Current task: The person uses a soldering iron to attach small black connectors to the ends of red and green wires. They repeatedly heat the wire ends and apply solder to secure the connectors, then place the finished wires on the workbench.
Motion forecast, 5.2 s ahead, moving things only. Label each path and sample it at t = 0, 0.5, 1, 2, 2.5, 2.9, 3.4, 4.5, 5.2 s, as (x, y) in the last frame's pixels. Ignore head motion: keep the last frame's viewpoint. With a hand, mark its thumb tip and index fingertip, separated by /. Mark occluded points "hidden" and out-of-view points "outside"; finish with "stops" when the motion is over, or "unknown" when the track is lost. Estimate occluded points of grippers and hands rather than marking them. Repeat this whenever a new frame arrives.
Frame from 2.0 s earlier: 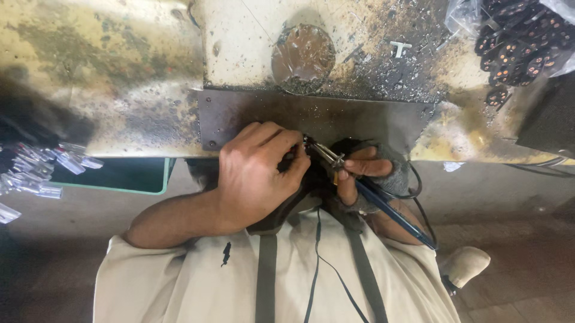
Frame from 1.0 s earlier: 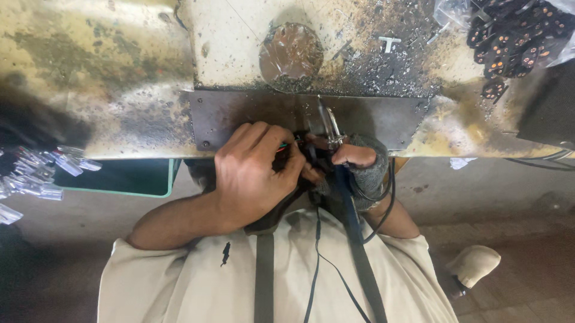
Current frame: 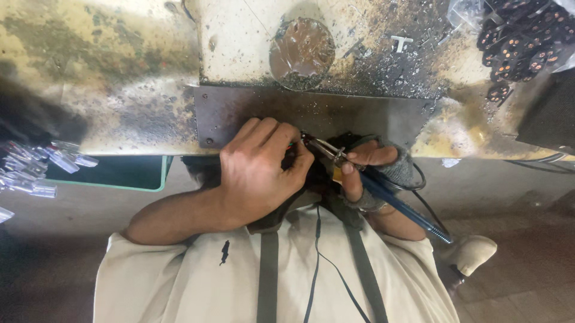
blue-handled soldering iron: (372, 186) (368, 175) (486, 106) (399, 134) (375, 131) (367, 131) (359, 137) (374, 128) (366, 131)
black cable with red and green wires: (290, 151) (274, 142) (293, 145) (306, 133) (307, 122) (307, 118) (304, 121) hidden hidden
small black connector: (304, 137) (304, 137) (304, 137) (304, 137) (318, 116) (317, 112) (316, 116) hidden hidden
small black connector: hidden hidden hidden (352, 109) (333, 108) (329, 107) (320, 113) (340, 94) hidden
left hand: (301, 144)/(293, 142) (285, 140)/(277, 137) (302, 140)/(292, 137) (310, 131)/(302, 127) (316, 124)/(305, 121) (313, 120)/(304, 117) (306, 124)/(297, 114) outside (310, 126)/(316, 115)
right hand: (350, 164)/(364, 158) (341, 165)/(356, 151) (454, 67)/(479, 51) (347, 112)/(402, 94) (332, 115)/(372, 101) (328, 116)/(365, 101) (324, 129)/(330, 111) (335, 103)/(379, 99) (335, 111)/(349, 104)

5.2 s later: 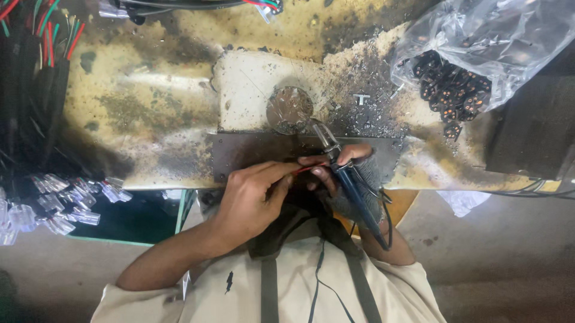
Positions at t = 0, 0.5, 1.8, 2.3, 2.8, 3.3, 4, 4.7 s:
blue-handled soldering iron: (347, 182) (357, 183) (363, 184) (337, 189) (354, 210) (353, 216) stops
black cable with red and green wires: (295, 172) (286, 172) (269, 136) (281, 171) (288, 168) stops
small black connector: hidden hidden (318, 156) (303, 162) stops
left hand: (293, 177)/(297, 169) (297, 171)/(291, 170) (278, 129)/(267, 135) (297, 168)/(290, 169) stops
right hand: (319, 167)/(330, 160) (316, 173)/(325, 168) (327, 165)/(358, 155) (315, 183)/(350, 161) (326, 192)/(336, 190) (335, 190)/(345, 185) (326, 197)/(335, 197) (342, 186)/(356, 183)

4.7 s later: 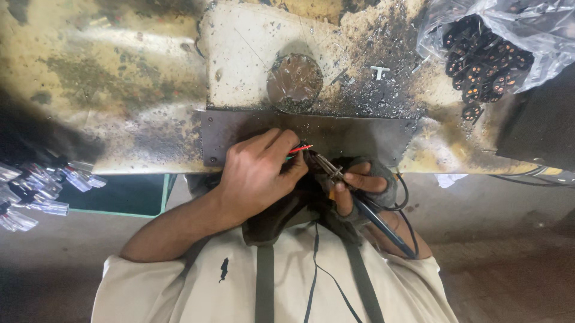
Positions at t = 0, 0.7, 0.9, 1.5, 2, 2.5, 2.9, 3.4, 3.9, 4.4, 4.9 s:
blue-handled soldering iron: (358, 202) (347, 191) (338, 169) (340, 176) (351, 170) (350, 174) (329, 175) (328, 176) (325, 176) (328, 175) (334, 185)
black cable with red and green wires: (294, 152) (291, 150) (288, 148) (288, 152) (298, 152) (274, 128) (282, 150) (280, 142) (272, 148) (283, 155) (274, 157)
left hand: (298, 156)/(291, 148) (297, 156)/(289, 147) (297, 158)/(290, 143) (294, 157)/(292, 143) (296, 154)/(294, 149) (281, 108)/(271, 115) (281, 145)/(278, 146) (279, 134)/(274, 137) (288, 138)/(283, 136) (285, 152)/(285, 146) (290, 151)/(282, 149)
right hand: (345, 169)/(361, 168) (330, 179)/(340, 177) (323, 151)/(333, 147) (309, 153)/(309, 145) (309, 146)/(337, 143) (308, 150)/(343, 145) (314, 156)/(298, 145) (295, 159)/(316, 155) (294, 160)/(308, 152) (316, 148)/(296, 154) (334, 165)/(306, 151)

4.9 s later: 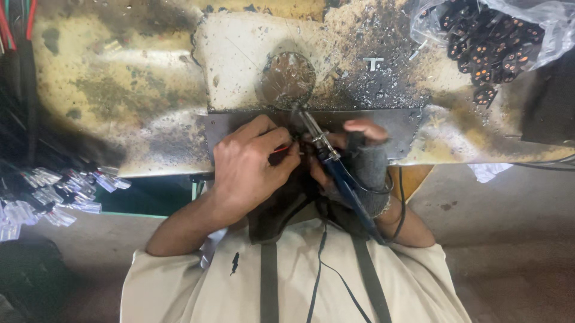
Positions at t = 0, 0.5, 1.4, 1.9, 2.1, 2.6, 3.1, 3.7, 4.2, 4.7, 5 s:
blue-handled soldering iron: (340, 176) (350, 199) (364, 197) (354, 200) (363, 196) (401, 160) (430, 102) (420, 150) (382, 155) (361, 180) (408, 138)
small black connector: hidden hidden hidden hidden hidden hidden hidden hidden hidden (384, 117) (362, 122)
right hand: (338, 156)/(311, 144) (334, 185)/(343, 183) (334, 183)/(337, 183) (336, 180)/(344, 177) (344, 169)/(355, 164) (367, 147)/(377, 133) (499, 89)/(442, 69) (383, 125)/(409, 115) (363, 137)/(376, 119) (379, 128)/(392, 119) (359, 118)/(410, 91)

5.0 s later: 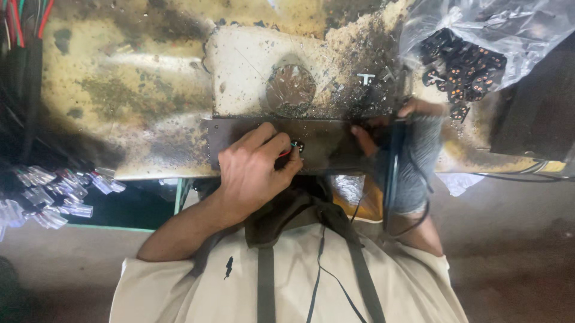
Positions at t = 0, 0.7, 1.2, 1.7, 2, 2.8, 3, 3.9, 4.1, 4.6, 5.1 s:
blue-handled soldering iron: (397, 148) (342, 165) (337, 162) (329, 169) (339, 169) (362, 174) (358, 174) (357, 173) (359, 171) stops
black cable with red and green wires: (285, 153) (285, 149) (192, 10) stops
black cable with red and green wires: hidden hidden hidden hidden hidden (317, 169) (304, 171) (302, 157) (309, 172) (309, 169) (311, 162)
small black connector: (298, 145) (297, 143) outside hidden hidden hidden hidden hidden hidden hidden hidden
small black connector: (356, 133) (309, 143) (305, 140) (299, 145) stops
left hand: (297, 150)/(283, 152) (292, 151)/(281, 147) (238, 85)/(242, 18) (30, 139)/(3, 130) (33, 137)/(33, 142) (299, 188)/(284, 186) (298, 188)/(279, 192) (299, 152)/(295, 157) (307, 162)/(300, 172) (312, 170)/(308, 156) (311, 172)/(310, 153)
right hand: (353, 130)/(399, 107) (307, 145)/(341, 138) (308, 145)/(337, 139) (301, 156)/(316, 142) (313, 149)/(337, 141) (337, 151)/(365, 147) (323, 156)/(341, 150) (316, 162)/(318, 159) (316, 156)/(319, 151) (320, 162)/(328, 154) (318, 161)/(325, 156)

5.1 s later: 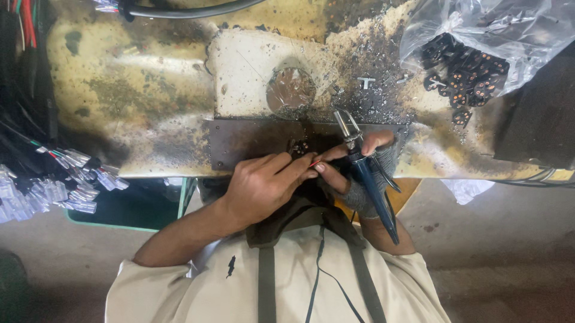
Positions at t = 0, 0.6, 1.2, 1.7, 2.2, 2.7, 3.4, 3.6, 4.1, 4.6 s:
blue-handled soldering iron: (365, 173) (354, 178) (335, 181) (336, 206) (347, 201) (350, 199) (337, 205) (337, 205) (338, 198) (327, 198)
black cable with red and green wires: (312, 164) (295, 155) (279, 152) (286, 155) (288, 153) stops
left hand: (311, 174)/(310, 156) (293, 154)/(290, 147) (292, 148)/(284, 149) (294, 156)/(288, 149) (292, 162)/(287, 149) (292, 159)/(286, 149) (293, 158)/(285, 153) stops
right hand: (319, 163)/(326, 159) (319, 159)/(323, 160) (314, 162)/(318, 148) (322, 184)/(334, 185) (321, 180)/(334, 180) (337, 175)/(341, 179) (327, 178)/(333, 183) (326, 189)/(335, 191) (320, 185)/(326, 180) (319, 193)/(313, 187)

